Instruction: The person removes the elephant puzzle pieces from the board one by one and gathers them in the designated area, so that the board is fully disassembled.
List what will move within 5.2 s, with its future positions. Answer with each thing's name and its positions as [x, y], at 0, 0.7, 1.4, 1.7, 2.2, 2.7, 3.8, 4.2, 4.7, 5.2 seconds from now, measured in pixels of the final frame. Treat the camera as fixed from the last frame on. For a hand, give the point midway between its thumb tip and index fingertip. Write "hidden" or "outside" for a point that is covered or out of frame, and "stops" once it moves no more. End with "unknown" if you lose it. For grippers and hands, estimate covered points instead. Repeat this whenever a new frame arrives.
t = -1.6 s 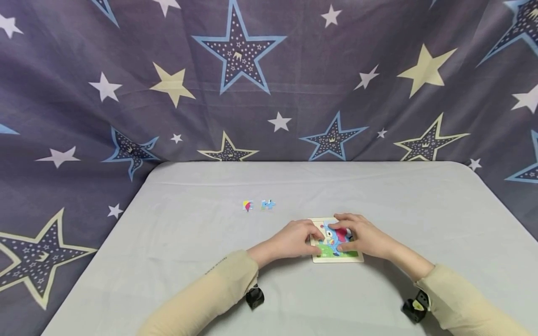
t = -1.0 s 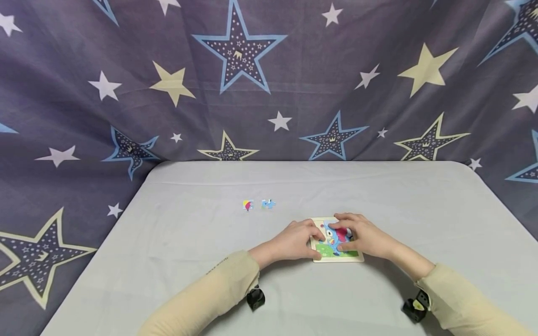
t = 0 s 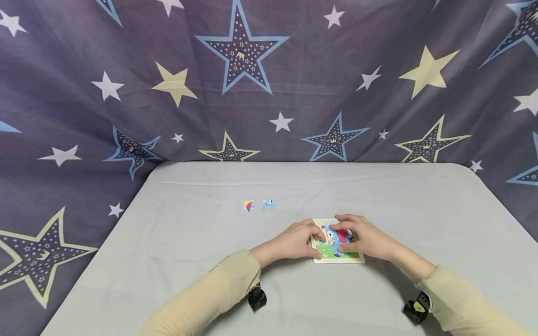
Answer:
green grass puzzle piece: [325, 252] [325, 252] [325, 252] [324, 251] [325, 251] [325, 251] [325, 247] [324, 244] [319, 238] [311, 227]
left hand: [319, 249] [318, 250] [318, 249] [318, 249] [318, 249] [319, 248] [321, 243] [319, 240] [314, 233] [305, 221]

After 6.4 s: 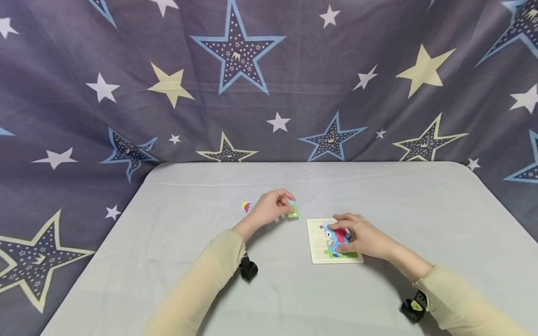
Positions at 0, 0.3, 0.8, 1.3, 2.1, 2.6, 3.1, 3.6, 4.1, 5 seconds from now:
green grass puzzle piece: [293, 211] [291, 205] [287, 202] stops
left hand: [290, 205] [287, 200] [282, 197] [283, 199] [283, 201] [285, 201] [303, 215] [317, 225] stops

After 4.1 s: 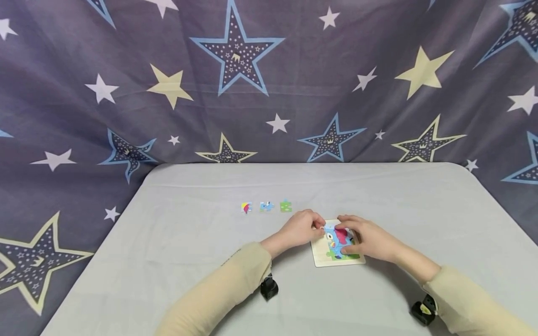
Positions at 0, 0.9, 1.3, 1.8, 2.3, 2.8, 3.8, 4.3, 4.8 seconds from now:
light blue and pink puzzle piece: [330, 226] [330, 227] [331, 227] [331, 227] [331, 227] [332, 226] [330, 224] [319, 220] [305, 222]
left hand: [318, 228] [317, 230] [318, 230] [317, 228] [318, 228] [319, 225] [316, 219] [308, 216] [294, 217]

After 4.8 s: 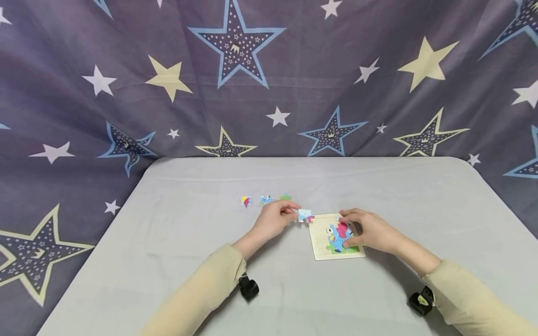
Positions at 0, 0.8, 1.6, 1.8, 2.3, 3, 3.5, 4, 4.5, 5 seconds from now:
light blue and pink puzzle piece: [305, 216] [276, 217] [248, 217] stops
left hand: [294, 211] [264, 213] [237, 214] [234, 213] [234, 214] [234, 213] [240, 211] [270, 214] [299, 219] [322, 226]

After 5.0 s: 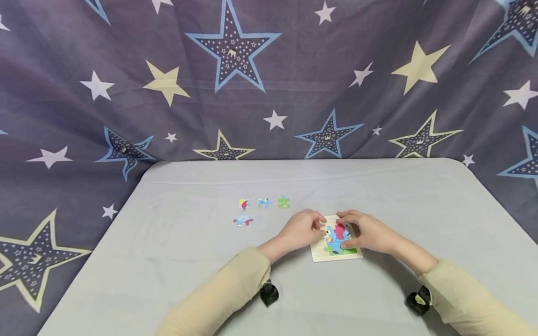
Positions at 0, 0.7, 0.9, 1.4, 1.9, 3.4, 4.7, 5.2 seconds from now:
blue elephant-eye puzzle piece: [332, 235] [333, 234] [332, 233] [332, 233] [331, 232] [320, 228] [283, 219] [272, 219]
left hand: [319, 227] [326, 232] [326, 233] [326, 232] [324, 230] [313, 219] [276, 210] [267, 209]

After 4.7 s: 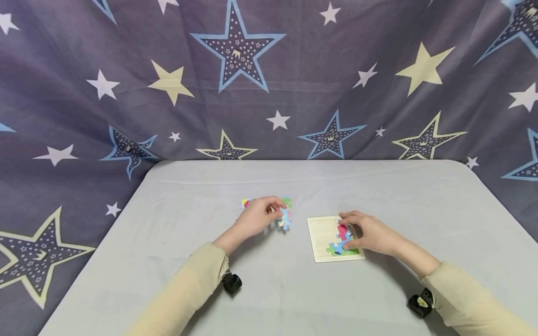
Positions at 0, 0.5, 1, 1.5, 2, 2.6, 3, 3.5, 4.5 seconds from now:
blue elephant-eye puzzle piece: [285, 219] [275, 219] [268, 218] stops
left hand: [278, 210] [270, 209] [263, 209] [262, 210] [261, 211] [262, 211] [271, 215] [287, 219] [322, 240]

